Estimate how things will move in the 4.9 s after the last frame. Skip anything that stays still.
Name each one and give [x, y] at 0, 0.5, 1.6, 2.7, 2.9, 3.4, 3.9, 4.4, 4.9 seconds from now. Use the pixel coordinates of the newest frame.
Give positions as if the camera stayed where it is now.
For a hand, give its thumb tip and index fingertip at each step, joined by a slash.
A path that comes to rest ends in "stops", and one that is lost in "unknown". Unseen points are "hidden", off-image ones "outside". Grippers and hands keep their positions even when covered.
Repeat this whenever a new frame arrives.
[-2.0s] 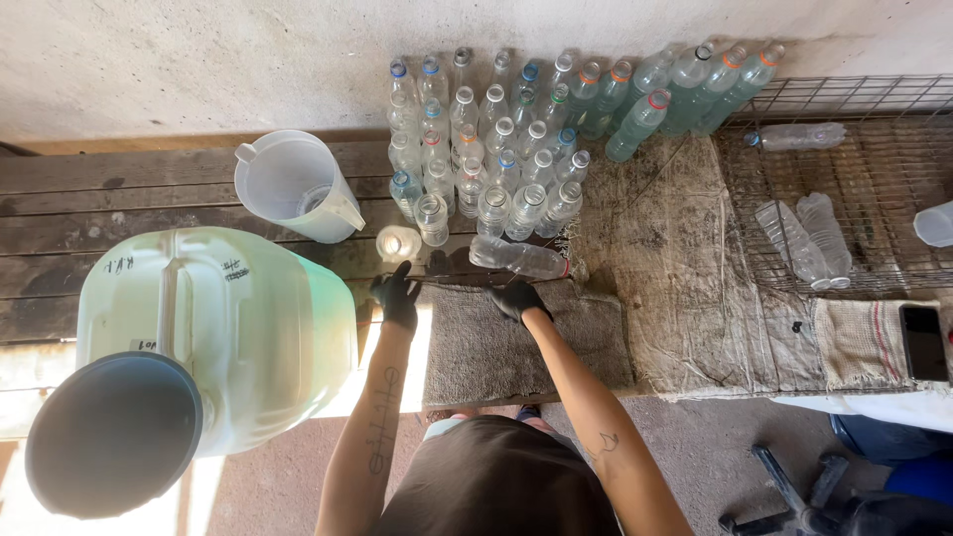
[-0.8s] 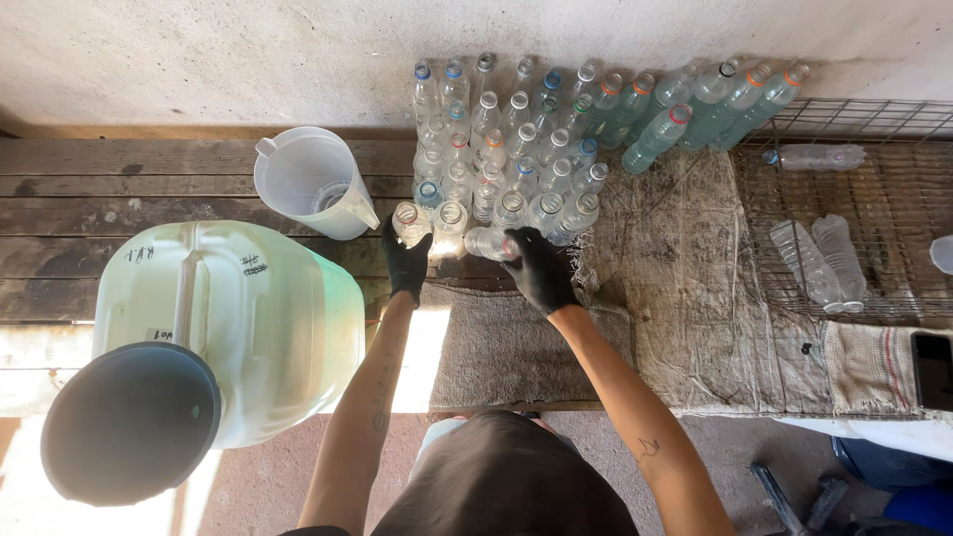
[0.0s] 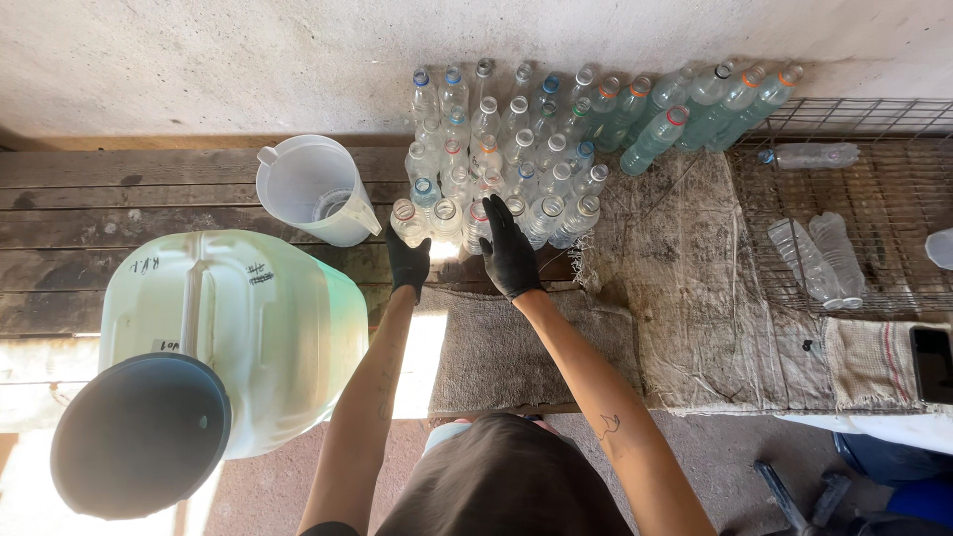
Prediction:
clear ribbed bottle with red neck ring: [479, 226] [478, 229] [477, 222] hidden hidden [476, 226] [476, 230] [477, 240] [489, 264]
left hand: [431, 233]/[391, 215] [441, 240]/[395, 221] [436, 248]/[393, 235] [439, 291]/[426, 284] [423, 300]/[413, 293] [424, 306]/[419, 295] [440, 287]/[423, 276] [422, 297]/[419, 287] [444, 303]/[443, 286]
right hand: [482, 240]/[483, 198] [486, 250]/[488, 209] [481, 238]/[478, 193] [481, 231]/[462, 194] [489, 231]/[460, 196] [492, 240]/[471, 195] [475, 232]/[467, 205] [480, 246]/[469, 210] [519, 243]/[517, 214]

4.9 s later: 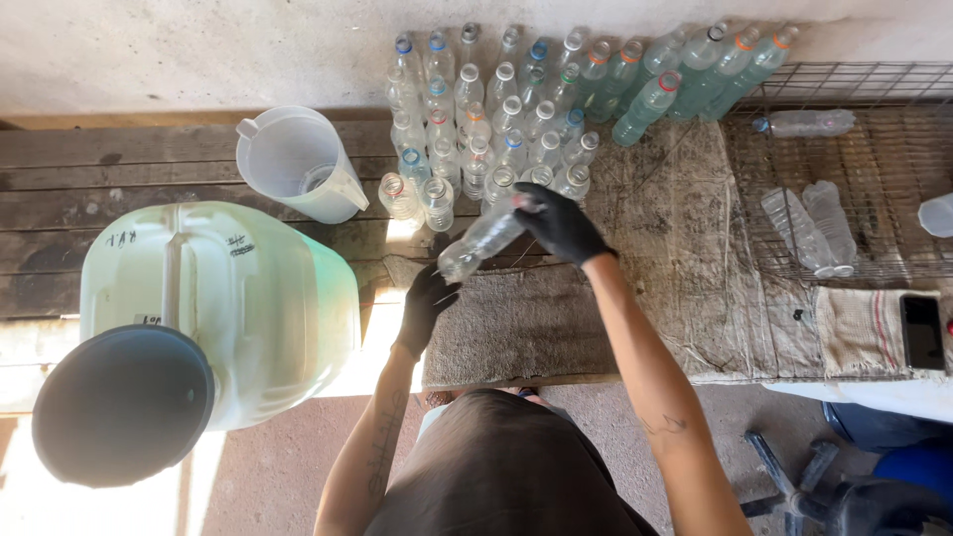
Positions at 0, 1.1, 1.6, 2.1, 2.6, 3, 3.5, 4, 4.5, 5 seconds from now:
clear ribbed bottle with red neck ring: [484, 237] [559, 277] [572, 322] [633, 315] [875, 243] [844, 236] [819, 208] stops
clear empty bottle with red neck ring: [399, 197] [399, 197] [399, 197] [399, 197] [399, 197] [399, 197] [393, 205] [436, 203] [431, 206] [424, 202]
clear empty bottle with white neck: [438, 204] [438, 204] [438, 204] [438, 204] [438, 204] [438, 204] [432, 207] [468, 200] stops
left hand: [440, 279]/[439, 262] [531, 356]/[549, 341] [567, 426]/[583, 426] [591, 408]/[614, 413] [571, 352]/[585, 328] [488, 287]/[456, 257] [435, 230]/[366, 209] [482, 215]/[422, 199] [482, 213]/[418, 205] [476, 244]/[420, 231]
right hand: [515, 216]/[512, 186] [587, 200]/[578, 174] [570, 265]/[538, 244] [665, 264]/[639, 225] [880, 264]/[922, 272] [843, 258]/[893, 258] [521, 306]/[515, 298] [515, 313]/[511, 305] [554, 310]/[550, 300] [627, 118]/[680, 98]

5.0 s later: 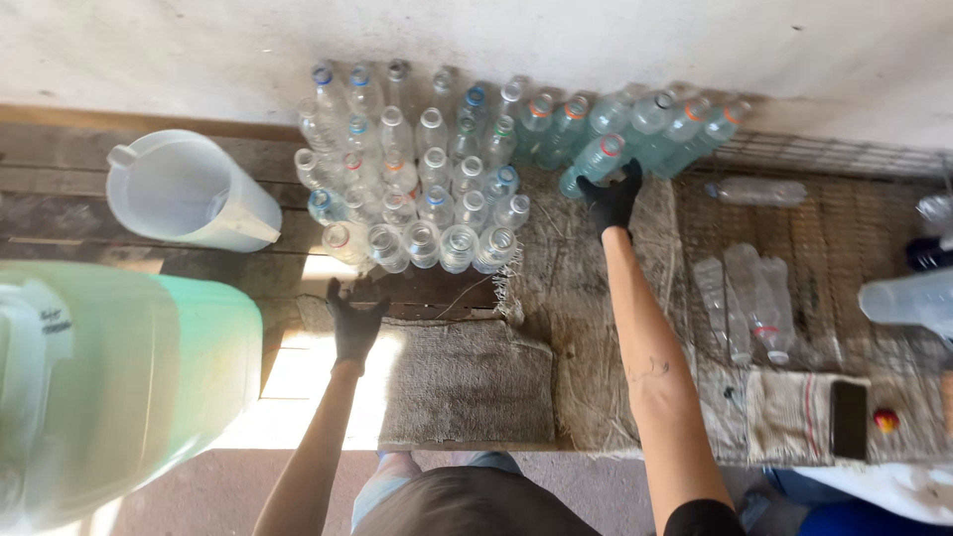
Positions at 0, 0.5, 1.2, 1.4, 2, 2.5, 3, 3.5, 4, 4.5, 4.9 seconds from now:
plastic bottle with red neck ring: [593, 165] [587, 182] [120, 436] outside outside outside outside outside outside outside [255, 306]
left hand: [393, 300]/[332, 279] [353, 454]/[340, 443] [290, 468]/[294, 465] [135, 530]/[100, 527] outside outside outside outside outside [229, 472]/[129, 425] [302, 305]/[271, 279]
right hand: [575, 172]/[632, 157] [572, 178]/[611, 166] [139, 428]/[123, 372] outside outside outside outside outside outside [84, 466]/[79, 409] [343, 447]/[363, 394]

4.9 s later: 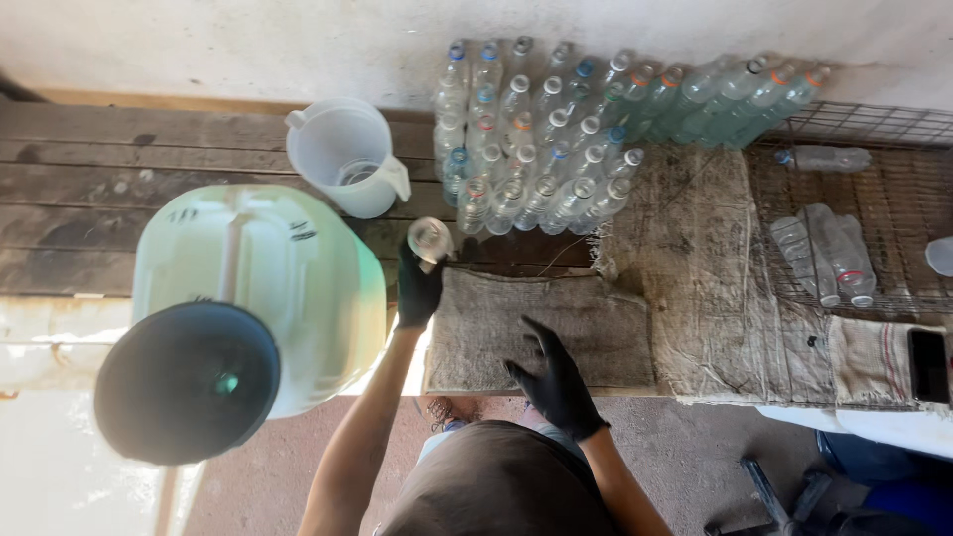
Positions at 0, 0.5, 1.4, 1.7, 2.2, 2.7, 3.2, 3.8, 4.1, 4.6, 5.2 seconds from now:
plastic bottle with red neck ring: [429, 243] [435, 200] [439, 190] [439, 190] [439, 190] [439, 190] hidden hidden hidden hidden hidden
smooth bottle with orange neck ring: [631, 98] [631, 98] [631, 98] [605, 97] [645, 118] [673, 224] [255, 458] [53, 506] [50, 509] [52, 514] [54, 517]
tall bottle with orange neck ring: [785, 104] [785, 104] [785, 104] [777, 98] [824, 130] [823, 205] [483, 251] [329, 273] [334, 262] [333, 252] [344, 239]
left hand: [442, 256]/[416, 232] [440, 230]/[412, 205] [642, 113]/[633, 70] [609, 105]/[595, 68] [655, 120]/[638, 93] [696, 218]/[634, 184] [298, 428]/[213, 443] [151, 411]/[111, 388] [146, 410]/[119, 397] [139, 416]/[127, 410] [140, 424]/[119, 411]
right hand: [505, 368]/[521, 320] [611, 378]/[614, 352] [767, 130]/[821, 92] [748, 114]/[798, 73] [793, 140]/[851, 115] [765, 222]/[828, 186] [457, 279]/[461, 218] [307, 307]/[228, 268] [318, 300]/[229, 274] [320, 292]/[229, 275] [335, 281]/[237, 268]

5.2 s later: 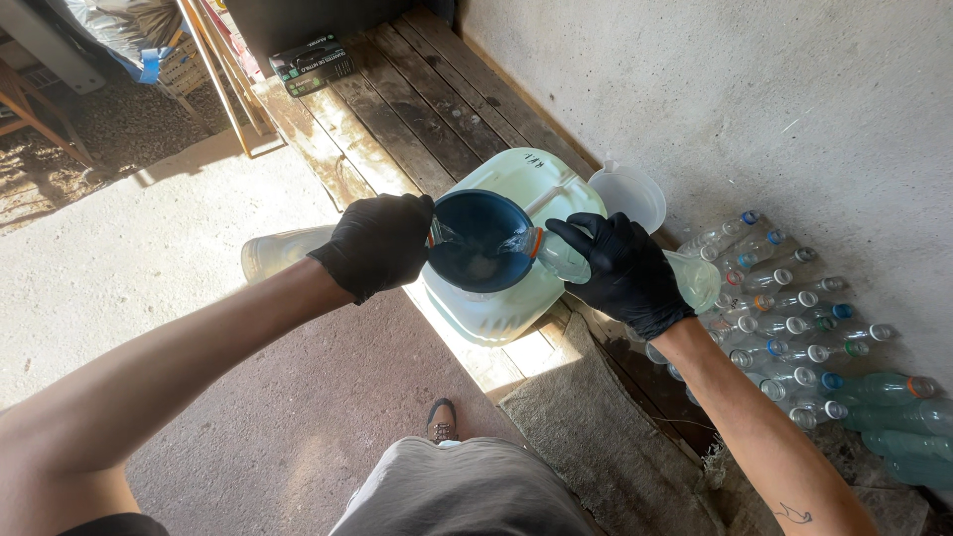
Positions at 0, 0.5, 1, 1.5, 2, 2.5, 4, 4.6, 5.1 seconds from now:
smooth bottle with orange neck ring: [337, 247] [327, 244] [329, 237] [329, 234] [330, 229] [327, 228] [330, 222] [333, 217] [340, 217]
tall bottle with orange neck ring: [622, 264] [623, 259] [616, 242] [608, 235] stops
left hand: [414, 247]/[410, 230] [404, 240]/[401, 227] [404, 240]/[406, 222] [412, 235]/[409, 222] [416, 233]/[408, 227] [417, 235]/[406, 229] [411, 227]/[404, 222] stops
right hand: [572, 280]/[549, 221] [570, 272]/[544, 218] [554, 250]/[535, 214] [552, 247]/[529, 214] [552, 249]/[522, 219] [547, 242]/[520, 219] [551, 245]/[511, 220] [551, 243]/[509, 223] [551, 239]/[504, 221]

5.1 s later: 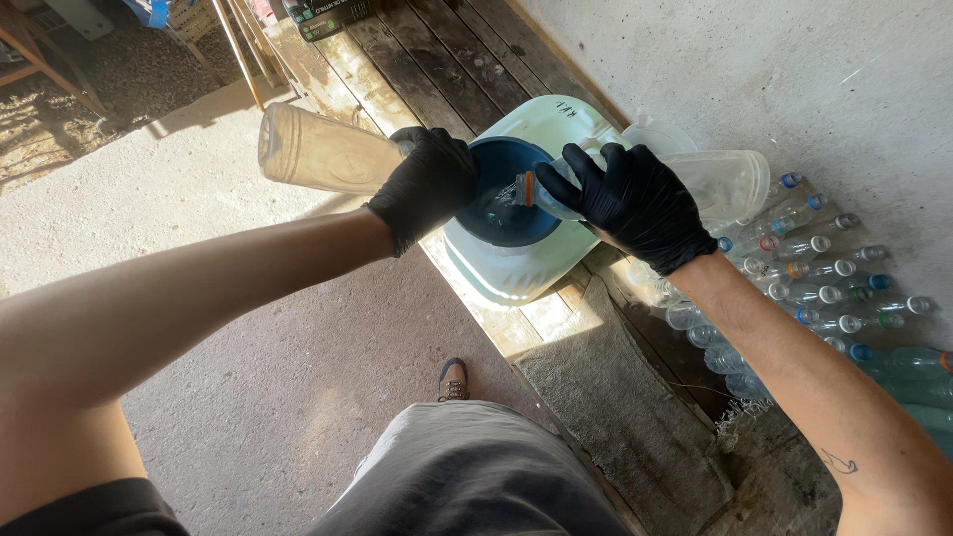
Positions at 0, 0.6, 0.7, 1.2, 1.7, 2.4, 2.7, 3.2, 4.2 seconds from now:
smooth bottle with orange neck ring: [365, 161] [367, 145] [370, 142] [360, 203] [578, 342] [726, 367] [714, 372] stops
tall bottle with orange neck ring: [648, 188] [665, 170] [669, 157] [671, 179] [732, 331] [794, 412] stops
ribbed bottle with orange neck ring: [913, 366] [913, 366] [913, 366] [913, 366] [913, 366] [913, 366] [913, 366] [913, 366] outside
left hand: [440, 172]/[427, 166] [449, 167]/[445, 155] [451, 165]/[451, 154] [463, 190]/[439, 163] [614, 356]/[621, 321] [757, 388]/[756, 357] [795, 412]/[784, 349] [915, 411]/[908, 359] outside
right hand: [587, 189]/[540, 167] [603, 168]/[545, 162] [597, 164]/[542, 161] [601, 165]/[546, 149] [676, 325]/[720, 305] [751, 401]/[818, 409] [743, 441]/[800, 422] [935, 444]/outside outside

